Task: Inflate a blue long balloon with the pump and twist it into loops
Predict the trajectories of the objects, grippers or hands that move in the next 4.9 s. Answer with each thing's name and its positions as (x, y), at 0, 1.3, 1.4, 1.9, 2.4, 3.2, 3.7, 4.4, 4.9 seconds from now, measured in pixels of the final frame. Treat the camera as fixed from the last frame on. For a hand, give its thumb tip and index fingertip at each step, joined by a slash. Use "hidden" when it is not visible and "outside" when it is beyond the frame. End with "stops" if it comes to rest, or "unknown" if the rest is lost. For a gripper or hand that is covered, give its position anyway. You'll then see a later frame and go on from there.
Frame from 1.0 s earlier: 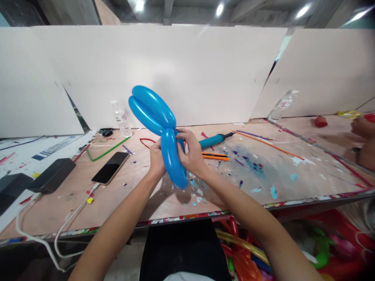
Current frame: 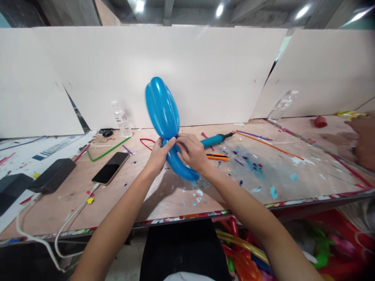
inflated blue long balloon: (169, 140) (179, 149) (181, 146) (176, 152) (180, 144) (194, 132) (190, 141) (165, 121) (165, 122)
right hand: (179, 145)/(174, 143) (187, 137)/(189, 139) (188, 135)/(189, 138) (179, 142)/(178, 145) (181, 129)/(180, 125) (196, 123)/(190, 126) (190, 131)/(179, 135) (185, 138)/(185, 130) (196, 135)/(197, 126)

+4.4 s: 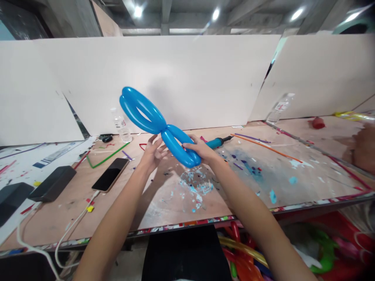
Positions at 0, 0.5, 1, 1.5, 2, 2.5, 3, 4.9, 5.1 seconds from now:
inflated blue long balloon: (163, 129) (163, 129) (166, 134) (146, 126) (151, 147) (155, 144) hidden hidden hidden
left hand: (162, 137)/(158, 134) (139, 140)/(128, 131) (140, 144)/(138, 140) (173, 157)/(172, 152) (148, 144)/(140, 136) (145, 142)/(147, 141) unknown
right hand: (183, 145)/(183, 137) (194, 141)/(195, 132) (198, 137)/(203, 123) (177, 154)/(179, 138) (188, 153)/(183, 141) (189, 141)/(191, 134) (197, 135)/(194, 134) (182, 144)/(183, 151) (181, 149)/(179, 153)

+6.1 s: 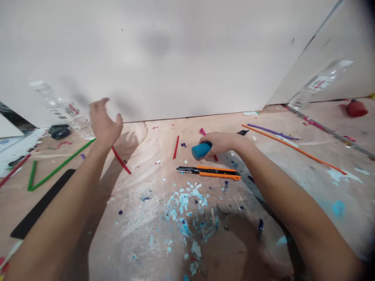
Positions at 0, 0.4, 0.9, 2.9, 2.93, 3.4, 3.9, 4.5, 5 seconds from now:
teal hand pump: (210, 147) (227, 121) (238, 143) stops
uninflated red balloon: (118, 151) (110, 146) stops
uninflated pink balloon: (204, 133) (204, 133) (208, 145) (76, 157) stops
uninflated orange balloon: (293, 147) (293, 147) (293, 147) (273, 135) (261, 130) (132, 168) (129, 186) (128, 171) (91, 188)
right hand: (207, 158)/(201, 146) (216, 130)/(214, 117) (211, 153)/(218, 152) (263, 124)/(248, 130) (248, 122)/(240, 127) (170, 131)/(168, 130) (162, 137)/(159, 136) (183, 116)/(178, 116) (290, 136)/(287, 128)

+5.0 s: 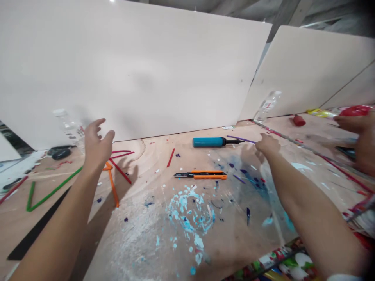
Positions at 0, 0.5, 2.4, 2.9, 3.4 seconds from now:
uninflated red balloon: (120, 170) (120, 170) (115, 169) (100, 162) (96, 139)
uninflated purple balloon: (243, 139) (236, 134) (70, 162) stops
left hand: (124, 132)/(121, 122) (131, 137)/(133, 132) (117, 161)/(117, 163) (105, 162)/(103, 159) (89, 149)/(90, 142)
right hand: (257, 142)/(254, 137) (239, 126)/(237, 126) (194, 161)/(196, 160) (197, 166)/(199, 165) (187, 158)/(188, 157)

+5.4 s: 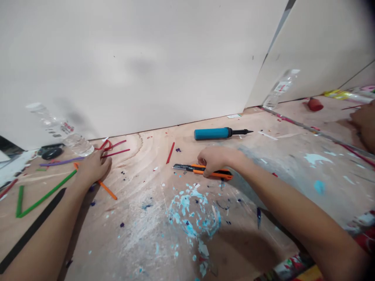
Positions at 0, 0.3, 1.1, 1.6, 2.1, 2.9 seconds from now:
orange utility knife: (203, 170) (198, 165) (186, 151) (188, 155) (196, 145) (195, 144)
uninflated red balloon: (106, 146) (102, 150) (123, 165) (89, 160) (112, 163) (112, 163)
left hand: (113, 159)/(109, 153) (104, 161)/(105, 160) (129, 150)/(130, 141) (91, 150)/(91, 138) (108, 151)/(114, 145) (76, 205)/(68, 187)
right hand: (206, 175)/(206, 168) (202, 172)/(201, 163) (186, 161)/(192, 155) (188, 163)/(192, 157) (200, 143)/(197, 138) (213, 142)/(213, 131)

